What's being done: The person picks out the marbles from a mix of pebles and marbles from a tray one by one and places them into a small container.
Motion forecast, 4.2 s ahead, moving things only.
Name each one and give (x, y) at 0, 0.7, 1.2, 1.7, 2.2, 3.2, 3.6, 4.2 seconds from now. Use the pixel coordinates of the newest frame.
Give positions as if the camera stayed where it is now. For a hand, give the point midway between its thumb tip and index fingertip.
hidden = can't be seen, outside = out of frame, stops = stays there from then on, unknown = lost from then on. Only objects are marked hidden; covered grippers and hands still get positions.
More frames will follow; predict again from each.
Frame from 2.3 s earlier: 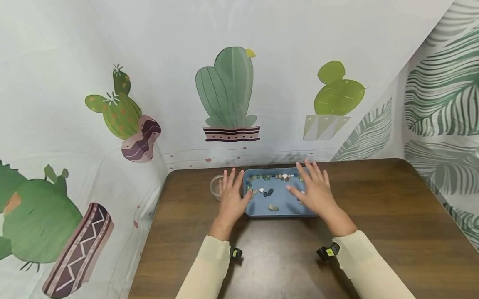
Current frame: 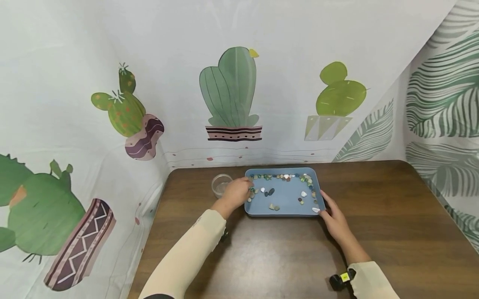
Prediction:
green glass marble: hidden hidden hidden hidden (251, 185) (238, 182) (228, 182) (220, 185)
left hand: (253, 188) (252, 189) (254, 190) (255, 190) (255, 189) (244, 182) (234, 182) (224, 183)

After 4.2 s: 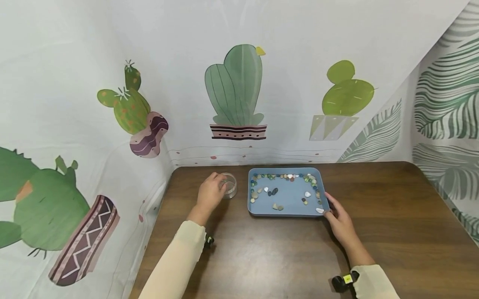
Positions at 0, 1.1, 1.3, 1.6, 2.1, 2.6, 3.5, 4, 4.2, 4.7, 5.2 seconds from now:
left hand: (227, 182) (229, 178) (231, 179) (237, 179) (248, 184) (255, 191) stops

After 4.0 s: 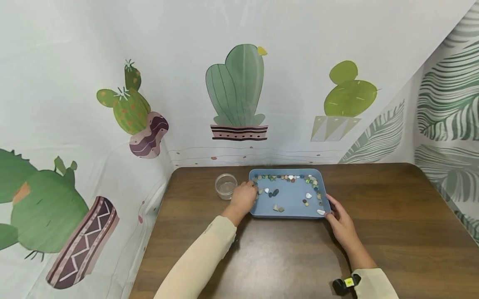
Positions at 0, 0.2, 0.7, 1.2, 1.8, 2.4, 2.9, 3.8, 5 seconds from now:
green glass marble: hidden hidden hidden hidden (254, 185) (249, 185) (237, 184) (225, 184) hidden
left hand: (257, 194) (256, 194) (256, 193) (256, 192) (258, 187) (253, 185) (241, 183) (228, 182) (229, 177)

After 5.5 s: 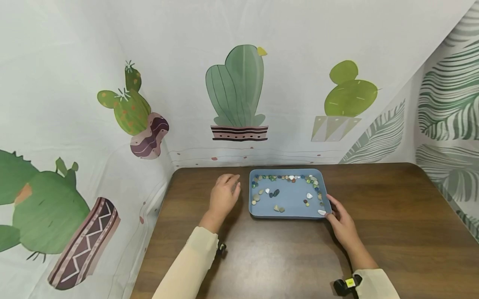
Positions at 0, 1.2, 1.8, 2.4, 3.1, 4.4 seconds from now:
left hand: (240, 180) (259, 185) (260, 185) (259, 188) (258, 188) (257, 182)

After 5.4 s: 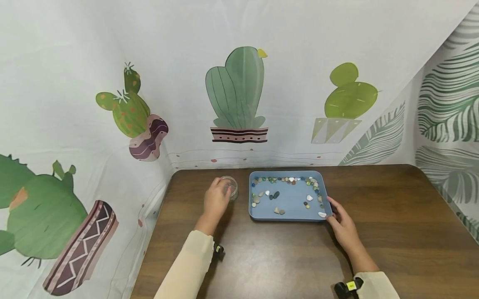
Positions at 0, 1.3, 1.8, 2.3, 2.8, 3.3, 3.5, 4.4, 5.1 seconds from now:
left hand: (231, 185) (228, 182) (234, 184) (248, 188) (257, 194) (256, 193) (256, 194) (256, 197) (258, 193)

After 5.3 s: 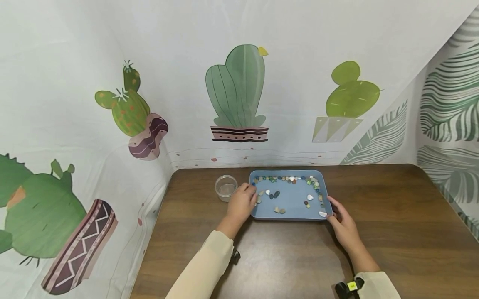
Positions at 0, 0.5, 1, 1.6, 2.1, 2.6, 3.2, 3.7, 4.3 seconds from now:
green glass marble: (253, 192) (239, 189) (229, 188) (225, 189) hidden hidden hidden hidden hidden
left hand: (258, 192) (244, 187) (232, 185) (229, 187) (226, 181) (230, 182) (246, 182) (258, 183) (257, 185)

